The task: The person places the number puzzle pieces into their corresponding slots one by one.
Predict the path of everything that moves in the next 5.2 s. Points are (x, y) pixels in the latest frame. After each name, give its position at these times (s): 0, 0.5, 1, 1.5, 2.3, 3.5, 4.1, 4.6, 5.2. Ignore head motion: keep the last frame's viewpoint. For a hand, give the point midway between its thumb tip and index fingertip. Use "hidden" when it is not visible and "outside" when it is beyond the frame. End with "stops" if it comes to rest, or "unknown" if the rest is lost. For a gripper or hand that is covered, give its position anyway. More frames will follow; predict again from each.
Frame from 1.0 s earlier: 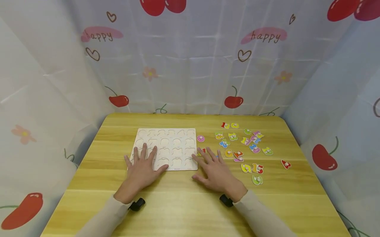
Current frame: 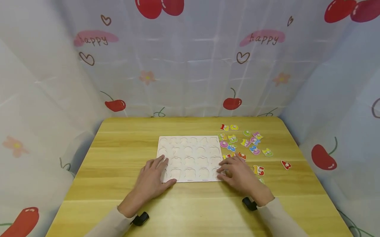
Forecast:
pink number 0 piece: (224, 144) (224, 144) (223, 146) (221, 147) (180, 143) (161, 142) (163, 141) stops
right hand: (219, 175) (227, 150) (226, 145) (225, 143) (185, 141) (165, 141) (166, 142) (165, 141) (193, 144)

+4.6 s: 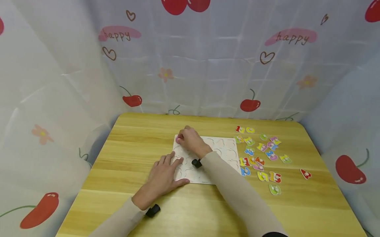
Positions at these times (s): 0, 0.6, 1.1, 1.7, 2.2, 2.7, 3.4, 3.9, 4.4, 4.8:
right hand: (180, 139) (208, 144) (246, 152) (274, 160) (274, 181) (271, 175) (253, 167) (254, 162) (254, 155) (263, 157)

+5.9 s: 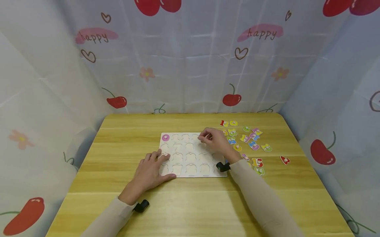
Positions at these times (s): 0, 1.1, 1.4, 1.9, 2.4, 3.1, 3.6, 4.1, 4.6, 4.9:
orange number 1 piece: (202, 138) (175, 138) stops
blue number 2 piece: (229, 162) (229, 162) (229, 162) (229, 162) (229, 162) (228, 163) (219, 152) (194, 142) (185, 138) (184, 138)
right hand: (201, 139) (175, 138) (180, 138) (201, 140) (227, 153) (232, 162) (222, 152) (196, 141) (186, 137) (185, 137)

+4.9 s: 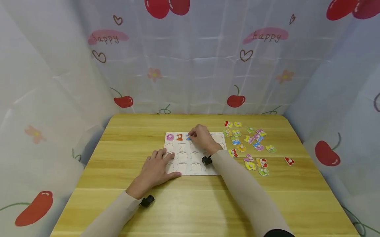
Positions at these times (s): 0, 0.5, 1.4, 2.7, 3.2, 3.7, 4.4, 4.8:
green number 3 piece: (264, 171) (264, 171) (264, 171) (264, 171) (262, 170) (259, 166) (211, 139) (199, 137)
right hand: (190, 137) (190, 137) (207, 137) (255, 156) (265, 171) (260, 165) (212, 139) (201, 137)

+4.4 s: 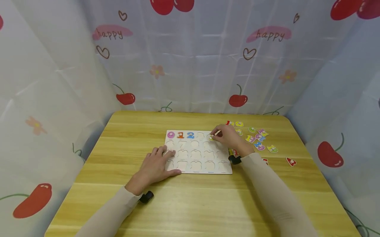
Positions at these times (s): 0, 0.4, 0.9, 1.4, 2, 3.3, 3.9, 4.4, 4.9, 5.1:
green number 3 piece: (213, 137) (200, 135) stops
red number 4 piece: (291, 162) (291, 162) (291, 162) (291, 162) (291, 162) (289, 160) (287, 161) (268, 148) (236, 136) (224, 134)
right hand: (213, 137) (202, 135) (201, 134) (202, 135) (204, 136) (291, 160) (289, 161) (269, 148) (238, 136) (226, 134)

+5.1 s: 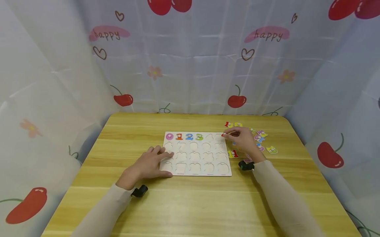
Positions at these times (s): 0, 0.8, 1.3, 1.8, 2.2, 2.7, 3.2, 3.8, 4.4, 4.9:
red number 4 piece: (224, 135) (209, 137) stops
yellow number 5 piece: (251, 166) (251, 166) (251, 166) (251, 166) (251, 166) (251, 166) (250, 166) (248, 162) (230, 142) (219, 137)
right hand: (226, 135) (210, 137) (210, 138) (219, 134) (238, 137) (251, 155) (252, 167) (251, 163) (232, 143) (222, 137)

